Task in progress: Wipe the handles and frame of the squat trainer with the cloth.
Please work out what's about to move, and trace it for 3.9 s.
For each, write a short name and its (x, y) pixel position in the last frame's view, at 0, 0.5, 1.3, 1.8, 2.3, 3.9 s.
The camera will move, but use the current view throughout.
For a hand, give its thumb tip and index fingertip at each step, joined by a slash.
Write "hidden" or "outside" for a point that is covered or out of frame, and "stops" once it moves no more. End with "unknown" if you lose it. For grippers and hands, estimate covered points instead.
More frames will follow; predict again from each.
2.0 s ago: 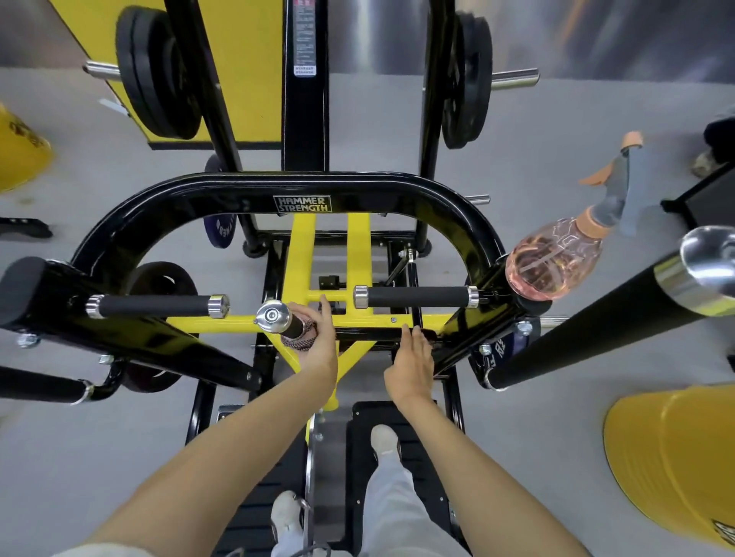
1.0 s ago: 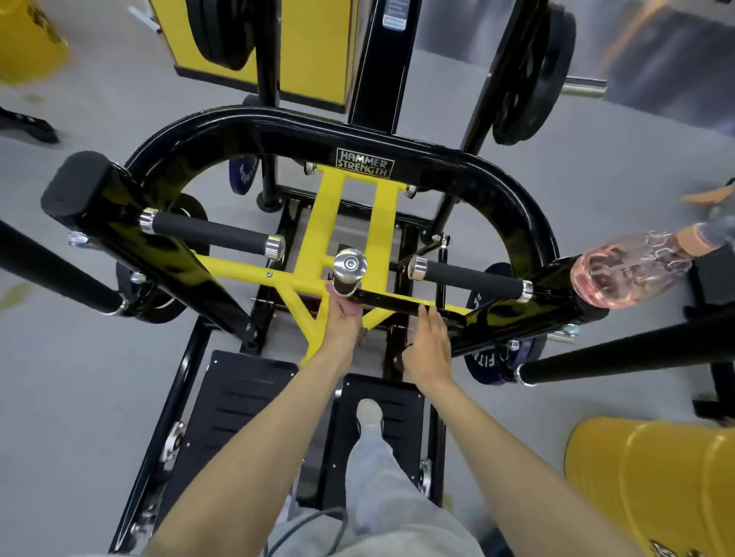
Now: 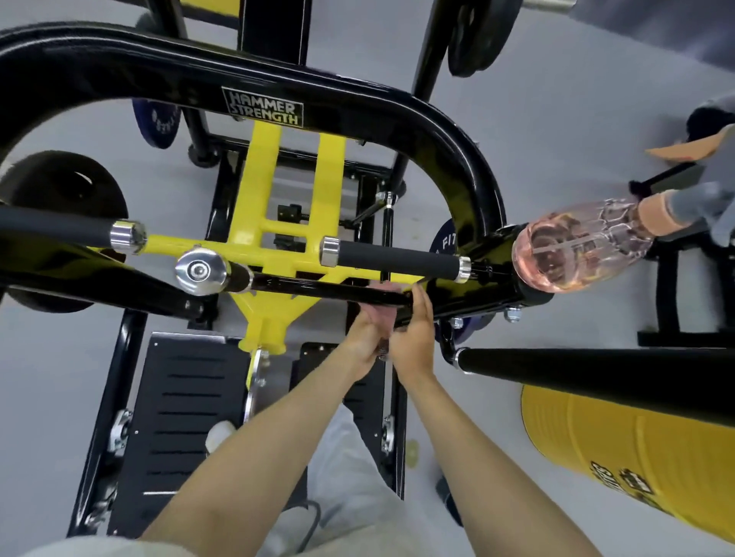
pink cleaning cloth: (381, 308) (373, 292) (381, 317) (287, 319) (251, 304) (380, 316)
left hand: (383, 299)/(401, 299) (378, 321)/(383, 311) (390, 316)/(400, 308) (291, 328)/(297, 316) (252, 292)/(263, 284) (344, 300)/(352, 283)
right hand: (398, 326)/(415, 285) (403, 333)/(408, 292) (398, 320)/(404, 289) (348, 337)/(359, 304) (355, 343)/(370, 289) (400, 297)/(393, 294)

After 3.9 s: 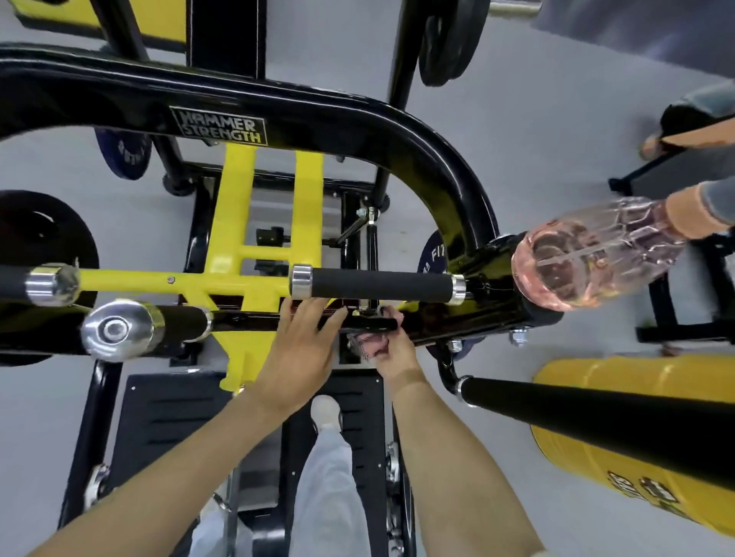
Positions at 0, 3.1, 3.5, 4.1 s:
pink cleaning cloth: (370, 342) (336, 401) (370, 388) hidden
clear pink spray bottle: (626, 243) (626, 243) (626, 243) (688, 153)
left hand: (325, 333)/(334, 313) (318, 414)/(312, 419) (486, 281)/(476, 233) (680, 232)/(680, 135)
right hand: (390, 319)/(382, 316) (349, 382)/(344, 374) (388, 364)/(367, 358) (363, 378)/(366, 357)

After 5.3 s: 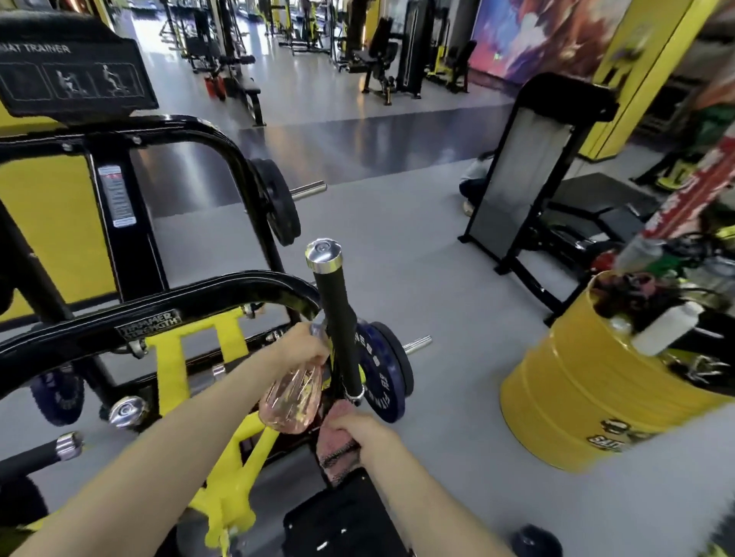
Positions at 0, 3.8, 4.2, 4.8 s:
pink cleaning cloth: (338, 441) hidden (319, 318) (356, 315)
clear pink spray bottle: (294, 388) (293, 379) (285, 425) (283, 437)
left hand: (317, 360)/(320, 353) (303, 346)/(294, 336) (296, 387)/(285, 373) (296, 397)/(286, 377)

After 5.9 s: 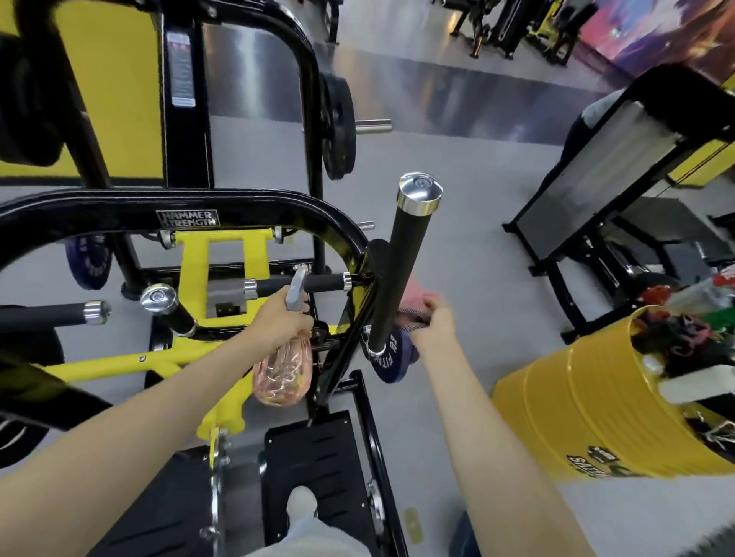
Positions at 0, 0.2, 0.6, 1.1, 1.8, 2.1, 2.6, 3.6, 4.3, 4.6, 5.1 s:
pink cleaning cloth: (412, 308) (398, 347) (267, 399) (114, 421) outside outside outside outside outside outside outside
clear pink spray bottle: (285, 356) (254, 366) (159, 423) outside outside outside outside outside outside outside outside
left hand: (307, 327)/(308, 306) (283, 335)/(288, 313) (202, 396)/(224, 345) (21, 420)/(38, 360) outside outside outside outside outside outside outside
right hand: (418, 299)/(419, 301) (409, 352)/(403, 348) (283, 382)/(276, 387) (87, 407)/(110, 391) outside outside outside outside outside outside outside

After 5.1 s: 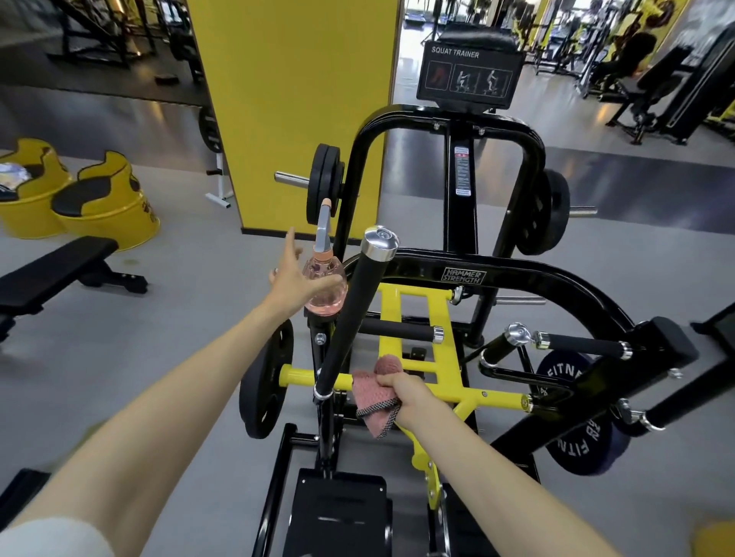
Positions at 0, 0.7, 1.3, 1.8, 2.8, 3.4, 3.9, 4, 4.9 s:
pink cleaning cloth: (377, 397) (380, 413) (393, 380) (451, 234) (394, 286) (379, 225) (417, 256) (416, 242) (340, 295)
clear pink spray bottle: (325, 276) (333, 288) stops
left hand: (342, 276)/(294, 230) (368, 393)/(378, 420) (405, 372)/(393, 365) (455, 231)/(456, 243) (373, 283)/(405, 258) (393, 212)/(395, 214) (404, 248)/(407, 223) (402, 244)/(406, 238) (332, 299)/(351, 264)
right hand: (373, 385)/(375, 380) (378, 395)/(375, 399) (422, 350)/(406, 382) (414, 292)/(406, 287) (388, 297)/(379, 284) (380, 263)/(377, 253) (400, 276)/(390, 275) (409, 288)/(390, 278) (381, 248)/(388, 219)

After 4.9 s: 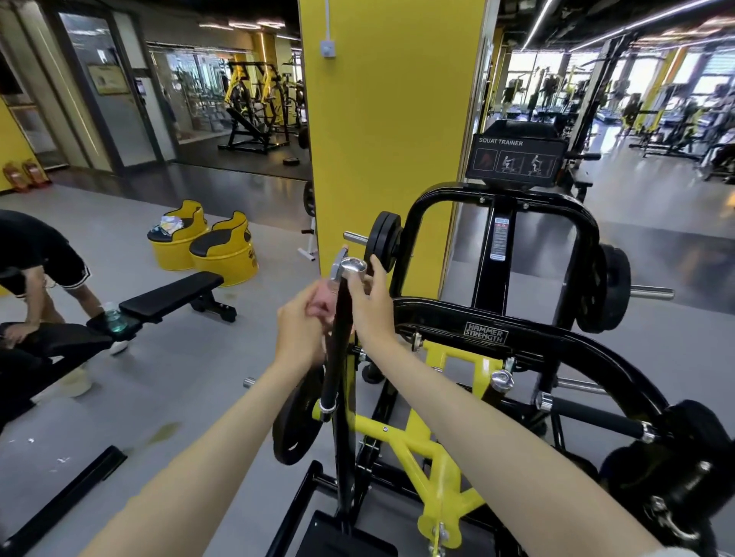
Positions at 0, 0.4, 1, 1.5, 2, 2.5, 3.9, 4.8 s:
pink cleaning cloth: (323, 302) (356, 313) (381, 254) (330, 318) (335, 281) (316, 308) (306, 398) (327, 346)
left hand: (317, 304)/(334, 282) (347, 306)/(363, 280) (369, 256)/(362, 271) (326, 316)/(335, 287) (349, 275)/(352, 269) (325, 289)/(322, 297) (303, 383)/(313, 381) (321, 324)/(336, 317)
right hand: (352, 271)/(369, 255) (358, 295)/(346, 276) (365, 300)/(352, 287) (364, 309)/(353, 284) (362, 307)/(351, 280) (365, 305)/(356, 283) (334, 337)/(311, 380) (357, 277)/(361, 270)

